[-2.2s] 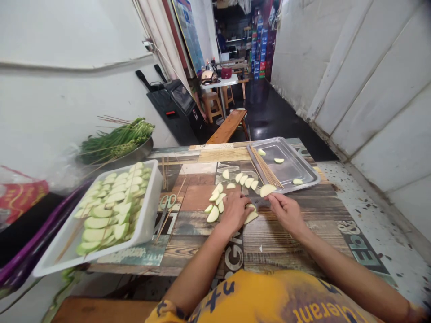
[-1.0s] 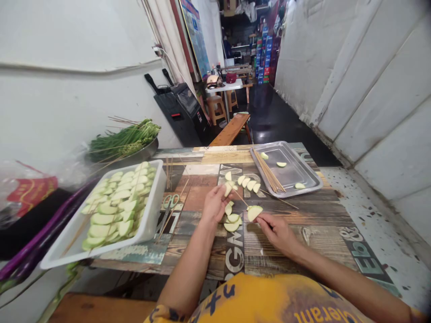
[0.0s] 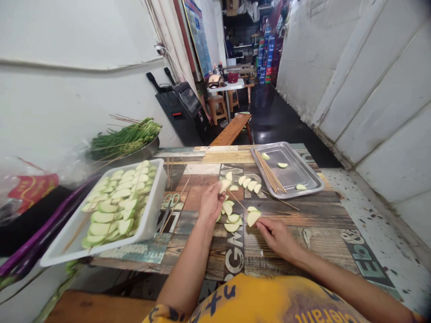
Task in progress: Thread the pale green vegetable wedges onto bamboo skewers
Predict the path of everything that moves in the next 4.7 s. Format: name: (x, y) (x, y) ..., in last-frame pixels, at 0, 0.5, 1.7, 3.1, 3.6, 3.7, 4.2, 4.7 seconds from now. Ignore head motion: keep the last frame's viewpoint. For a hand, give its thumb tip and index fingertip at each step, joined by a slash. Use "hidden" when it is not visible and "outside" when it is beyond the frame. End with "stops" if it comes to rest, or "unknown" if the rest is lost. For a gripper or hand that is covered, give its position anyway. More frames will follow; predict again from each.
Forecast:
bamboo skewer with vegetable wedges: (252, 215) (251, 215) (250, 217) (267, 196) (266, 197) (265, 198) (265, 198) (252, 214)
pale green vegetable wedge: (224, 186) (227, 186) (232, 189) (262, 189) (261, 190) (261, 191) (261, 191) (246, 208)
pale green vegetable wedge: hidden hidden hidden hidden (234, 219) (237, 219) (237, 210) (225, 186)
left hand: (223, 184)/(223, 182) (226, 183)/(224, 182) (230, 185)/(231, 186) (237, 226)/(238, 216) (234, 203)/(237, 193) (237, 218)/(239, 209) (242, 212)/(239, 208) (226, 188)/(226, 181)
right hand: (258, 224)/(254, 230) (258, 224)/(253, 231) (256, 225)/(252, 233) (270, 207)/(265, 209) (269, 207)/(264, 210) (269, 207)/(264, 211) (269, 207)/(264, 210) (259, 223)/(255, 229)

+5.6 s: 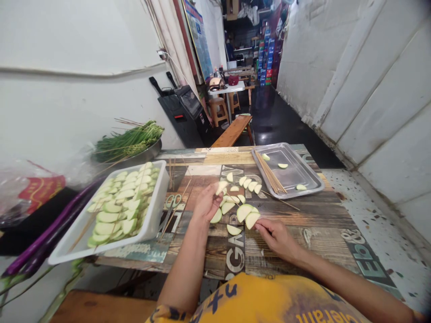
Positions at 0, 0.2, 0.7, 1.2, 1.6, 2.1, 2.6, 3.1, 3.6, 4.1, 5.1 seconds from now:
bamboo skewer with vegetable wedges: (250, 217) (250, 217) (250, 217) (251, 215) (251, 217) (251, 213) (254, 208) (255, 203) (265, 193) (251, 212) (250, 213)
pale green vegetable wedge: (244, 212) (244, 212) (245, 212) (245, 210) (247, 211) (247, 208) (250, 203) (253, 199) (262, 189) (247, 208) (246, 210)
pale green vegetable wedge: (221, 187) (222, 187) (226, 187) (228, 187) (232, 190) (238, 194) (241, 191) (244, 188) (252, 179) (237, 197) (236, 200)
left hand: (221, 185)/(221, 185) (221, 184)/(222, 184) (227, 186)/(225, 184) (226, 183)/(228, 185) (231, 186)/(232, 188) (237, 188)/(239, 190) (234, 185)/(242, 189) (229, 187)/(230, 191) (238, 200)/(238, 200) (229, 186)/(226, 186) (223, 185)/(223, 181)
right hand: (258, 226)/(253, 233) (257, 226)/(255, 235) (258, 226)/(253, 233) (258, 224)/(254, 231) (258, 226)/(253, 233) (258, 223)/(253, 230) (260, 217)/(255, 223) (262, 213)/(257, 220) (274, 204)/(275, 209) (260, 222)/(257, 229) (260, 223)/(257, 231)

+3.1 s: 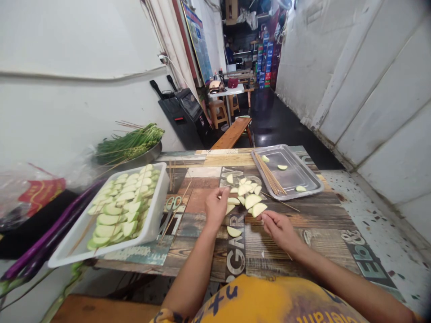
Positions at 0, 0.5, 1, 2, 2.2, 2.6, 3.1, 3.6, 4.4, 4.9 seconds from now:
bamboo skewer with vegetable wedges: (255, 205) (264, 195) (251, 213) (250, 214) (250, 214) (250, 214) (251, 213) (250, 213) (252, 210) (254, 210)
pale green vegetable wedge: (253, 201) (262, 191) (247, 210) (246, 212) (246, 212) (247, 211) (248, 210) (247, 211) (248, 207) (251, 206)
pale green vegetable wedge: (244, 189) (252, 180) (237, 199) (236, 201) (236, 201) (237, 201) (238, 199) (238, 199) (239, 196) (242, 195)
pale green vegetable wedge: hidden hidden (226, 186) (226, 186) (226, 186) (226, 186) (232, 188) (231, 190) (203, 184) (185, 203)
left hand: (229, 189)/(230, 192) (238, 202)/(238, 202) (229, 188)/(226, 188) (223, 187)/(223, 182) (223, 186)/(225, 183) (225, 187)/(225, 184) (231, 189)/(230, 187) (229, 187)/(229, 188) (202, 184)/(201, 181) (180, 212)/(185, 205)
right hand: (262, 215)/(258, 221) (274, 205)/(275, 211) (261, 223)/(258, 231) (260, 225)/(257, 232) (260, 225)/(257, 233) (260, 225)/(256, 232) (260, 224)/(256, 231) (260, 224)/(255, 231) (261, 222)/(257, 228) (263, 221)/(258, 226)

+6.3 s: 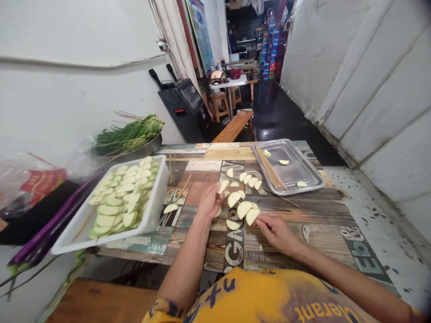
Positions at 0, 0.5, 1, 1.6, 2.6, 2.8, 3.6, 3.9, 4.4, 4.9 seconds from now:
bamboo skewer with vegetable wedges: (247, 212) (247, 212) (247, 213) (261, 195) (262, 192) (259, 199) (247, 211) stops
pale green vegetable wedge: (244, 209) (244, 209) (244, 210) (259, 192) (260, 189) (256, 195) (244, 208) stops
pale green vegetable wedge: (234, 199) (234, 199) (234, 200) (250, 181) (254, 177) (248, 183) (235, 197) (236, 197) stops
pale green vegetable wedge: (233, 224) (233, 224) (233, 224) (233, 224) (237, 209) (225, 185) (224, 184) (224, 184) (227, 185) (230, 185)
left hand: (222, 183)/(224, 185) (221, 182)/(223, 186) (224, 184)/(224, 186) (215, 185)/(216, 184) (239, 213)/(236, 211) (229, 185)/(227, 180) (222, 183)/(223, 180) (221, 183)/(224, 181) (225, 184)/(225, 181) (225, 183)/(232, 183)
right hand: (258, 222)/(255, 229) (258, 222)/(255, 231) (258, 222)/(256, 232) (268, 208)/(263, 213) (270, 206)/(265, 210) (267, 211)/(262, 216) (258, 222)/(255, 229) stops

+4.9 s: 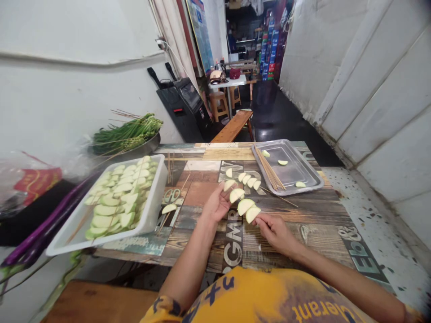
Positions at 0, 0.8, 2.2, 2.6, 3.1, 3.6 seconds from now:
left hand: (224, 183)/(231, 183) (236, 188)/(241, 187) (235, 187)/(238, 188) (234, 186)/(236, 187) (220, 183)/(235, 184) (223, 184)/(228, 185)

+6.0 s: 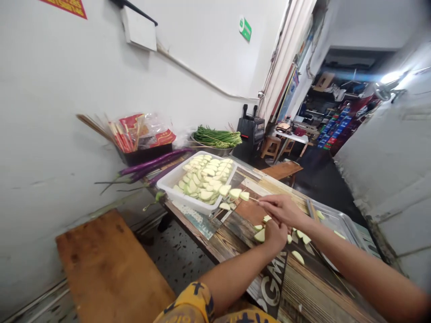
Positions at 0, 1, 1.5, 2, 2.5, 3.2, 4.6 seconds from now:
bamboo skewer with vegetable wedges: (237, 194) (213, 164) hidden hidden hidden hidden hidden
pale green vegetable wedge: hidden hidden hidden (276, 235) (275, 234) (293, 221) (293, 219)
left hand: (286, 226)/(290, 226) (292, 237)/(299, 240) (280, 222)/(283, 220) (277, 221)/(279, 216) (275, 237)/(279, 232) (299, 222)/(294, 220) (298, 216)/(292, 216)
right hand: (260, 204)/(258, 210) (224, 168)/(219, 168) (320, 258)/(318, 261) (337, 273)/(335, 275) (335, 247)/(333, 249) (338, 251)/(338, 255) (318, 271)/(307, 267)

